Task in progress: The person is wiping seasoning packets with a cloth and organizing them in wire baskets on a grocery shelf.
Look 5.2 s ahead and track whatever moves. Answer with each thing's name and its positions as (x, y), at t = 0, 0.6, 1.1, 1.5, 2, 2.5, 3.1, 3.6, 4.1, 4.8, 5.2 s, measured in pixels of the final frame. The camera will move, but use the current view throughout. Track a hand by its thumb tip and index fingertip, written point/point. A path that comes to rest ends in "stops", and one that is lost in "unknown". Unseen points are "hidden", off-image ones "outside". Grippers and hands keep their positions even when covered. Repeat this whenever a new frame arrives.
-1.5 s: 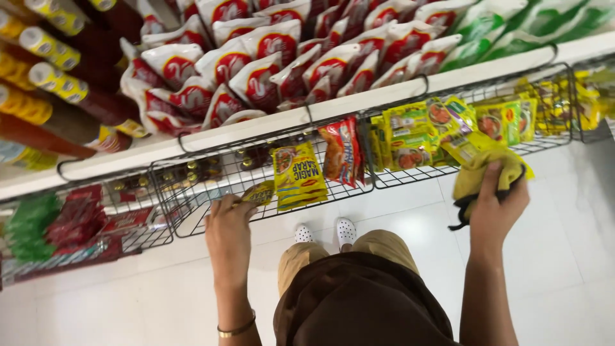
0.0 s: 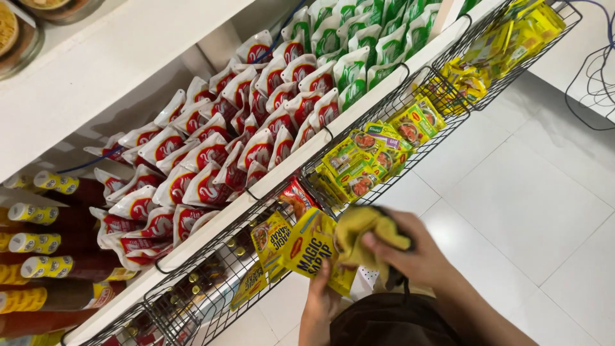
yellow cloth with black trim: (370, 238) (343, 236) (351, 205) (387, 254) (358, 191) (383, 179) (384, 180) (349, 192) (371, 196) (414, 195) (431, 178)
yellow Magic Sarap packet: (317, 252) (318, 251) (325, 264) (337, 243) (333, 188) (377, 226) (373, 242) (244, 272) (235, 277) (240, 273) (247, 268)
left hand: (325, 265)/(332, 243) (302, 253)/(329, 231) (316, 244)/(344, 236) (321, 231)/(320, 220) (361, 227)/(326, 186) (379, 247)/(400, 236) (393, 282)/(385, 221) (227, 279)/(245, 260) (217, 301)/(222, 297) (231, 288)/(235, 273) (245, 274)/(244, 264)
right hand: (363, 248)/(351, 228) (323, 278)/(317, 251) (323, 241)/(323, 224) (387, 214)/(360, 232) (372, 230)/(353, 223) (386, 214)/(381, 172) (424, 206)/(397, 186) (388, 180)/(363, 164) (402, 182)/(384, 174) (453, 186)/(432, 174) (462, 172)/(449, 167)

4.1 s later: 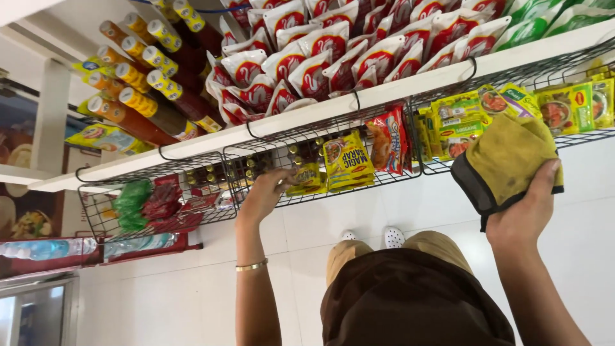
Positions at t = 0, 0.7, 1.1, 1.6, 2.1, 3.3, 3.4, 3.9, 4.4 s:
yellow cloth with black trim: (507, 163) (562, 189) (585, 184) (613, 132) outside outside stops
yellow Magic Sarap packet: (304, 179) (308, 178) (317, 176) (290, 189) stops
red-orange seasoning packets: (387, 140) (387, 140) (387, 140) (380, 136) (396, 144) (391, 160) stops
Knorr Sinigang Original packet: hidden hidden hidden hidden hidden (510, 139) (526, 134) (589, 109) (591, 115)
left hand: (289, 187)/(294, 186) (302, 184)/(309, 174) (319, 179)/(320, 171) (388, 174)/(393, 160) (442, 148)/(420, 147) (488, 149)/(482, 147) (503, 145)/(497, 140) outside/(581, 100) (540, 157)/(511, 156)
right hand: (558, 165)/(531, 149) outside/(596, 176) outside outside outside outside outside (603, 147)/(579, 142) outside/(589, 128)

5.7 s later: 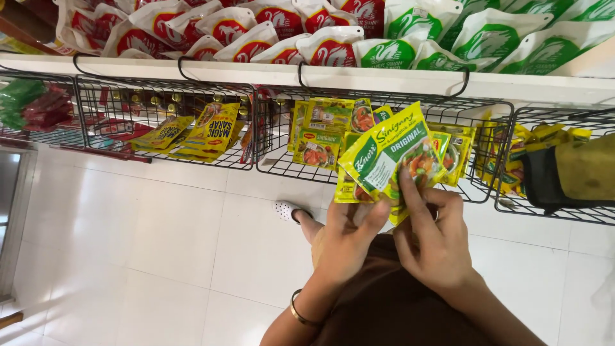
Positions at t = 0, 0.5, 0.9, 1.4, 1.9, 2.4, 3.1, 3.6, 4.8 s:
Knorr Sinigang Original packet: (392, 154) (420, 177) (459, 160) (553, 128) (555, 133) (350, 124) (550, 160) (452, 140) (452, 140)
single Maggi Magic Sinigang packet: (357, 181) (366, 184) (379, 172) (389, 188) (317, 178) (257, 158) (239, 153) (256, 165) (290, 169)
folded strip of Maggi Sinigang packets: (421, 152) (421, 152) (421, 152) (421, 152) (421, 152) (421, 152) (421, 152) (422, 148) (405, 174)
left hand: (383, 210)/(377, 192) (394, 206)/(395, 192) (384, 192)/(395, 191) (385, 202)/(390, 193) (314, 184)/(321, 184) (255, 164)/(256, 157) (224, 156)/(234, 150) (243, 169)/(249, 158) (270, 190)/(282, 164)
right hand: (404, 222)/(405, 178) (445, 180)/(440, 175) (485, 167)/(474, 169) (599, 157)/(587, 149) (614, 173)/(596, 172) (453, 163)/(466, 152) outside (435, 136)/(439, 122) (446, 151)/(450, 134)

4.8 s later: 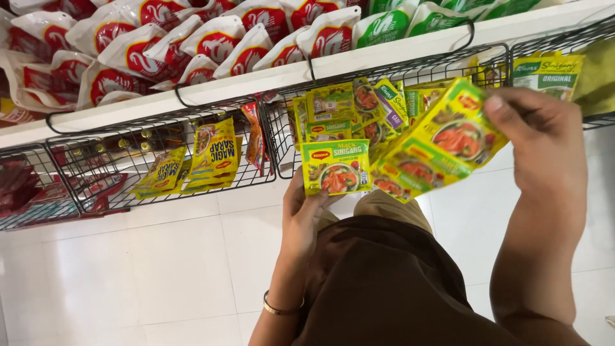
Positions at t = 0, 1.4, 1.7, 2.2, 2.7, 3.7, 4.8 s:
single Maggi Magic Sinigang packet: (336, 167) (331, 189) (312, 177) (279, 157) (307, 165) (335, 183) (337, 196)
folded strip of Maggi Sinigang packets: (442, 139) (341, 158) (332, 170) (364, 167) (411, 153) (392, 163) (350, 174)
left hand: (323, 194)/(325, 165) (324, 186)/(327, 162) (344, 197)/(317, 155) (282, 160)/(273, 148) (293, 158)/(313, 128) (327, 182)/(346, 193) (300, 154)/(323, 143)
right hand: (491, 105)/(488, 89) (341, 184)/(374, 132) (352, 196)/(376, 143) (359, 204)/(381, 126) (446, 157)/(427, 143) (401, 177)/(415, 133) (358, 226)/(368, 168)

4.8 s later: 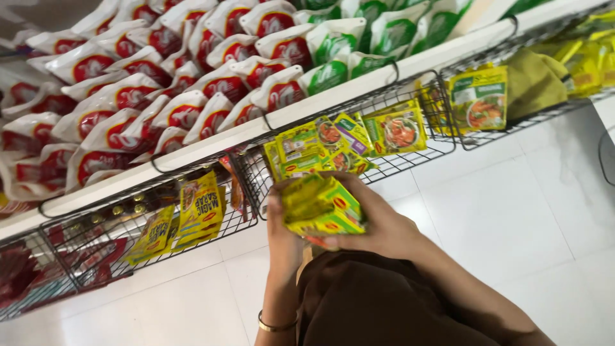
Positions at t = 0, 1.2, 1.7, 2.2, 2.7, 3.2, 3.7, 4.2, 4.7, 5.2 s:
single Maggi Magic Sinigang packet: (312, 226) (270, 241) (280, 239) (220, 245) (245, 232) (262, 236) (274, 232) (280, 232) (271, 244) (275, 223)
folded strip of Maggi Sinigang packets: (322, 202) (287, 217) (291, 215) (230, 222) (258, 209) (270, 213) (281, 208) (285, 208) (278, 219) (288, 202)
folded strip of Maggi Sinigang packets: (396, 130) (401, 132) (396, 151) (260, 165) (273, 165) stops
bunch of mixed yellow-green seasoning packets: (320, 149) (320, 149) (320, 149) (320, 149) (320, 149) (326, 149) (323, 152) (309, 153) (293, 161) (301, 159)
left hand: (269, 195)/(290, 179) (254, 253)/(281, 213) (271, 246)/(286, 202) (200, 255)/(214, 202) (233, 240)/(246, 208) (252, 243)/(268, 237) (268, 241)/(279, 227) (273, 239)/(282, 226) (261, 251)/(275, 231) (260, 228)/(279, 203)
right hand: (326, 252)/(327, 197) (401, 152)/(386, 107) (412, 172)/(422, 132) (280, 189)/(293, 155) (371, 129)/(381, 111) (346, 114)/(366, 134) (324, 144)/(346, 126) (301, 164)/(325, 128) (275, 170)/(299, 146) (297, 148)/(307, 139)

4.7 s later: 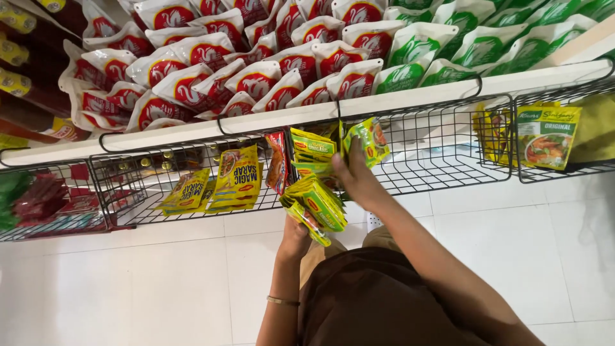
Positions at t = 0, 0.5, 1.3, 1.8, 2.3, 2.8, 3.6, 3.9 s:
single Maggi Magic Sinigang packet: (307, 224) (315, 205) (416, 134) (444, 130) hidden hidden hidden hidden
folded strip of Maggi Sinigang packets: (320, 202) (333, 188) (415, 137) (447, 134) (452, 130) (468, 134) (474, 129) (465, 124)
bunch of mixed yellow-green seasoning packets: (359, 146) (366, 146) (403, 132) stops
left hand: (299, 227)/(312, 213) (302, 206)/(322, 187) (432, 129)/(406, 136) (438, 117)/(434, 151) (451, 153)/(437, 140) (450, 146)/(445, 121) (455, 139)/(451, 128) (462, 135)/(446, 130)
right hand: (333, 152)/(354, 137) (361, 136)/(363, 132) (429, 182)/(424, 171) (445, 138)/(458, 126) (453, 148)/(472, 133) (550, 152)/(557, 141) (468, 138)/(495, 128) (464, 141)/(480, 131)

